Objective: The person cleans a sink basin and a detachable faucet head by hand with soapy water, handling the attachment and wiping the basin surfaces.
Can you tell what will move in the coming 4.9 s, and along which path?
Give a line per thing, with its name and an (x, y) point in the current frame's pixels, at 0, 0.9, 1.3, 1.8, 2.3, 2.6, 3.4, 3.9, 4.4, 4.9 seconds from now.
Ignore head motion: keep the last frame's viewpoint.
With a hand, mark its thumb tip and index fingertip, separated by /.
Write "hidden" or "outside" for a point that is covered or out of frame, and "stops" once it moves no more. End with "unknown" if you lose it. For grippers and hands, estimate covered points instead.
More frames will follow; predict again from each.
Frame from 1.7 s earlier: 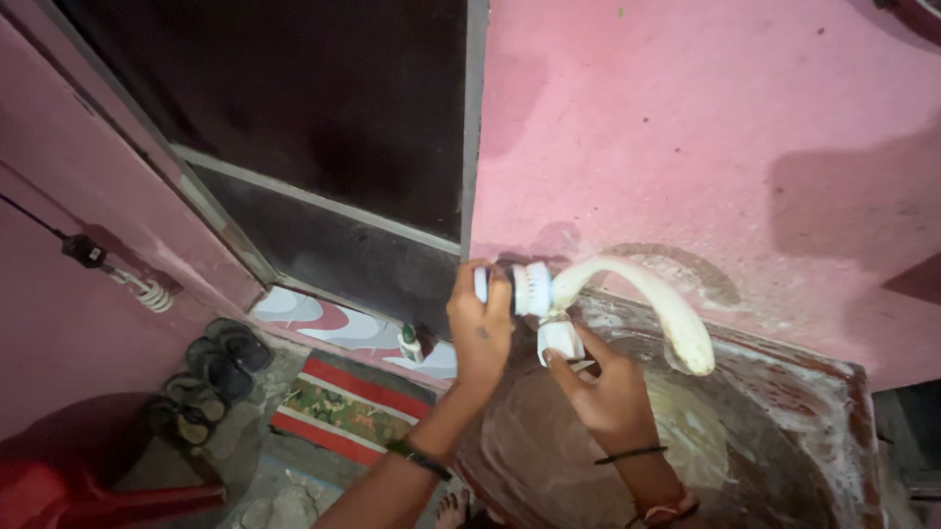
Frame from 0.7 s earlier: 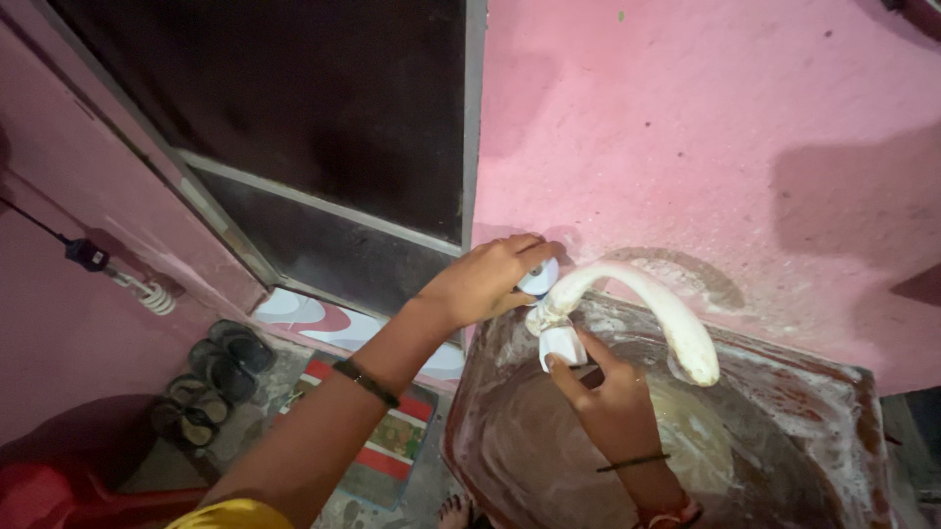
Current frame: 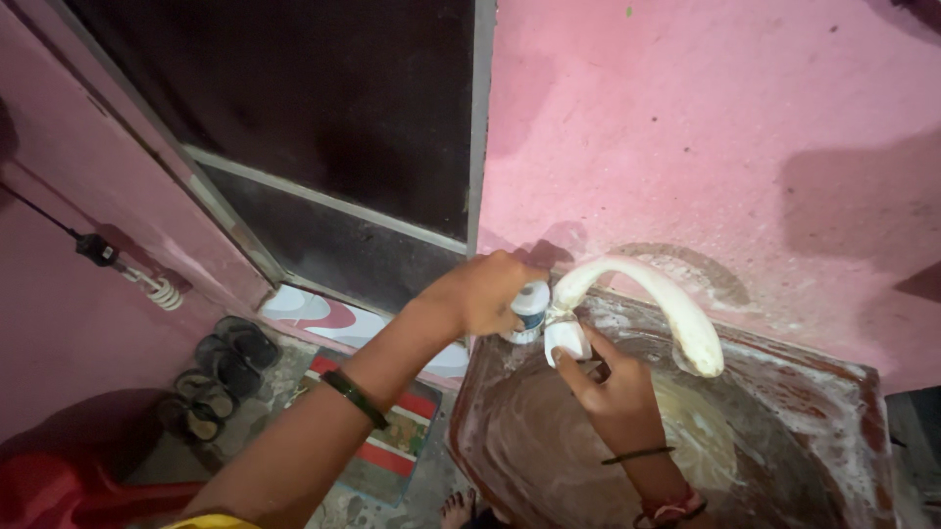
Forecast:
round white and dark blue scrub brush: (526, 306) (530, 286) (530, 292) (523, 283) (515, 297) (520, 275) (515, 303) (520, 291) (527, 278) (529, 271)
left hand: (509, 325)/(534, 294) (529, 296)/(546, 267) (520, 310)/(539, 275) (527, 290)/(527, 257) (520, 292)/(493, 266) (528, 271)/(505, 251) (518, 296)/(491, 276) (522, 289)/(498, 268) (535, 273)/(509, 252) (527, 279)/(519, 240)

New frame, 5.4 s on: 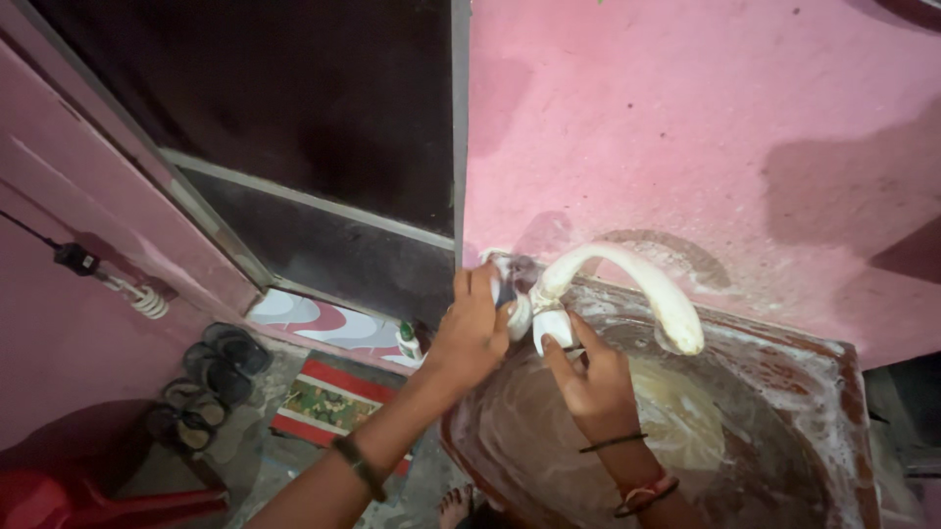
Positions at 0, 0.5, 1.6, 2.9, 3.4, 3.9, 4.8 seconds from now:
round white and dark blue scrub brush: (506, 300) (506, 307) (467, 264) (449, 312) (468, 330) (574, 333) (611, 313)
left hand: (505, 307)/(491, 270) (507, 313)/(493, 276) (468, 264)/(455, 226) (449, 309)/(439, 285) (494, 342)/(478, 288) (542, 338)/(548, 280) (488, 300)/(472, 265)
right hand: (547, 342)/(559, 314) (549, 341)/(560, 313) (546, 341)/(564, 311) (545, 340)/(568, 311) (522, 360)/(527, 314) (549, 352)/(574, 294) (642, 342)/(602, 287)

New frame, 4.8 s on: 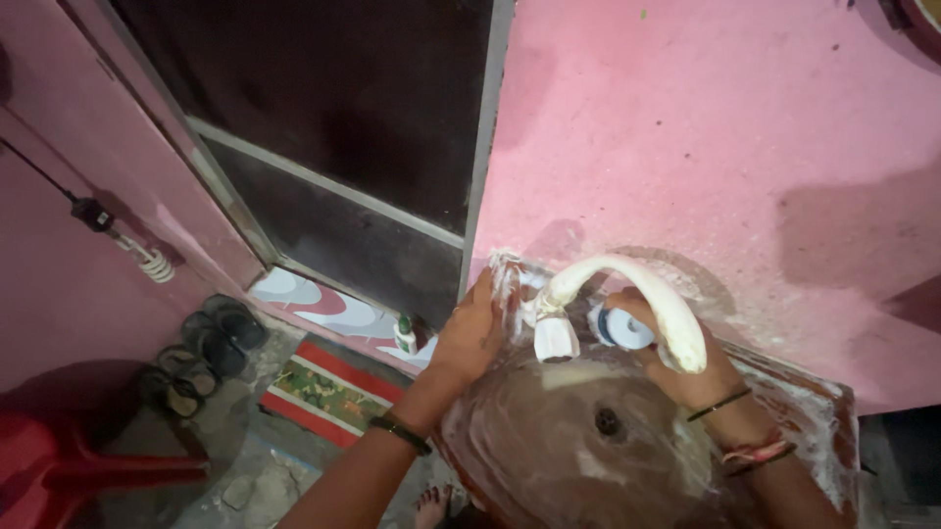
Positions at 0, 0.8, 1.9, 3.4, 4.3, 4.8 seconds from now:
round white and dark blue scrub brush: (620, 325) (591, 324) (589, 308) (597, 314) (605, 316) (610, 303)
left hand: (499, 300)/(486, 263) (494, 302)/(484, 266) (497, 303)/(483, 269) (495, 303)/(482, 270) (556, 370)/(538, 278) (556, 371)/(538, 282)
right hand: (648, 356)/(614, 299) (590, 339)/(587, 302) (587, 332)/(593, 273) (597, 337)/(603, 282) (598, 336)/(619, 274) (600, 307)/(621, 271)

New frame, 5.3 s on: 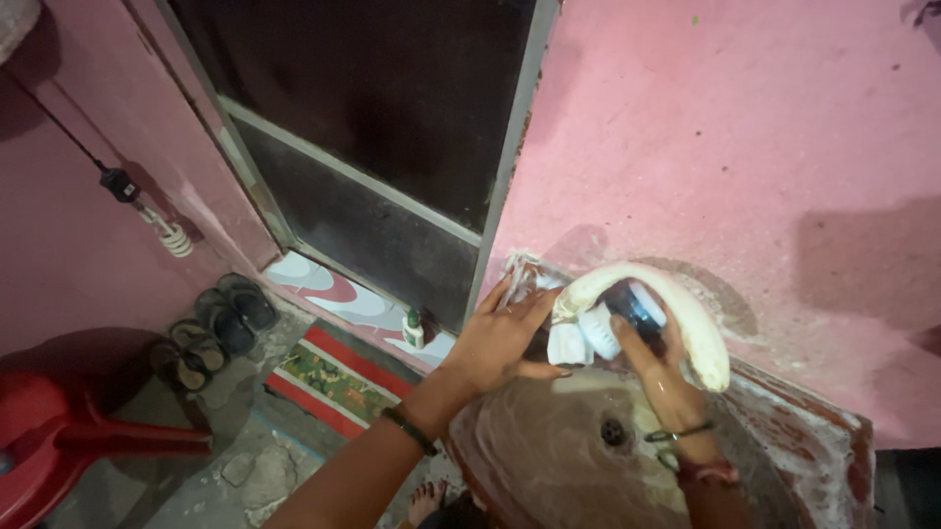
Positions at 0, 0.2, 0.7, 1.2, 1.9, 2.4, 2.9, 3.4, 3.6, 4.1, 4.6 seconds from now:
round white and dark blue scrub brush: (625, 316) (625, 314) (621, 313) (623, 319) (633, 351) (633, 339) (623, 316) (618, 312) (630, 327) stops
right hand: (616, 323)/(632, 285) (617, 315)/(635, 279) (609, 314)/(630, 278) (619, 328)/(642, 289) (623, 361)/(655, 311) (629, 351)/(658, 306) (616, 322)/(643, 283) (609, 311)/(626, 277) (627, 333)/(644, 292) (625, 332)/(646, 292) (621, 343)/(648, 298)

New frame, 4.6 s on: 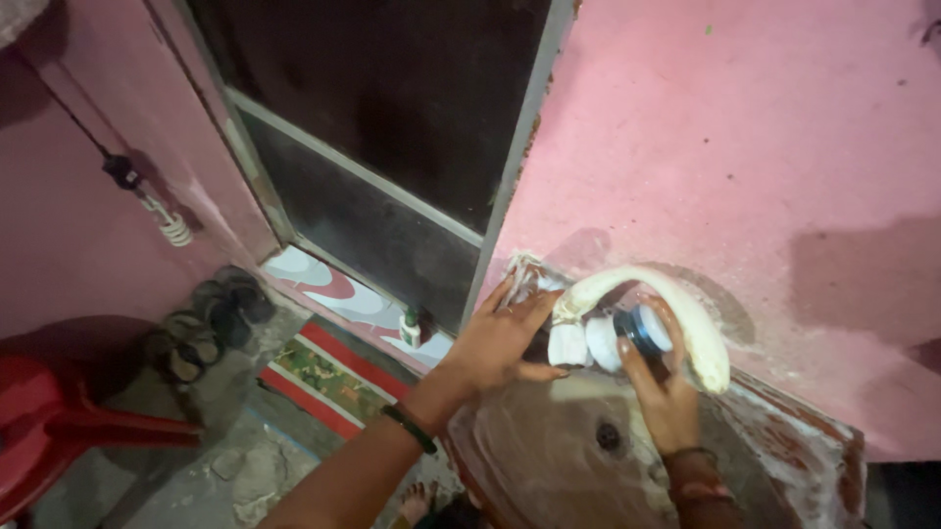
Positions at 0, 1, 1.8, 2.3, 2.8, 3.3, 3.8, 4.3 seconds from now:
round white and dark blue scrub brush: (629, 335) (591, 398) (591, 405) (592, 413) (542, 355) (525, 332) (549, 302) (549, 299)
left hand: (564, 380)/(555, 287) (554, 377)/(553, 287) (552, 373)/(551, 290) (546, 355)/(556, 292) (552, 389)/(547, 314) (528, 331)/(524, 303) (557, 299)/(544, 273) (565, 297)/(548, 271)
right hand: (624, 347)/(652, 302) (567, 420)/(570, 421) (579, 425)/(570, 414) (571, 430)/(608, 413) (556, 388)/(557, 374) (559, 388)/(626, 332) (554, 367)/(597, 320) (554, 360)/(594, 321)

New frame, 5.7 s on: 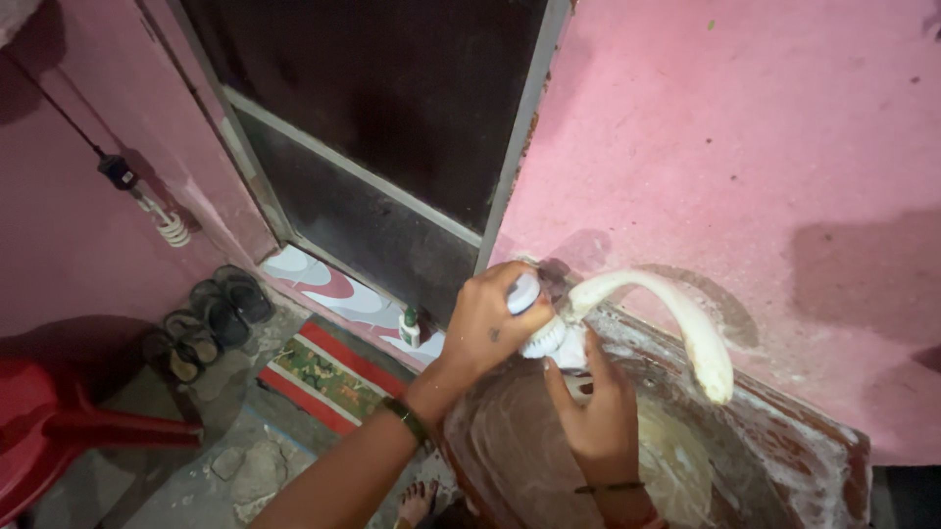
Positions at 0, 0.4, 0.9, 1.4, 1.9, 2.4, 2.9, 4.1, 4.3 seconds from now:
round white and dark blue scrub brush: (534, 312) (551, 309) (532, 308) (564, 314) (560, 315) (559, 305) (554, 287) (584, 243) (531, 277)
left hand: (542, 304)/(533, 284) (563, 299)/(549, 280) (551, 299)/(534, 279) (585, 302)/(579, 280) (583, 323)/(580, 273) (587, 315)/(578, 273) (566, 279)/(560, 246) (587, 226)/(579, 216) (543, 254)/(531, 248)
right hand: (548, 364)/(586, 326) (547, 363)/(586, 327) (546, 362)/(585, 323) (545, 365)/(570, 342) (544, 363)/(583, 333) stops

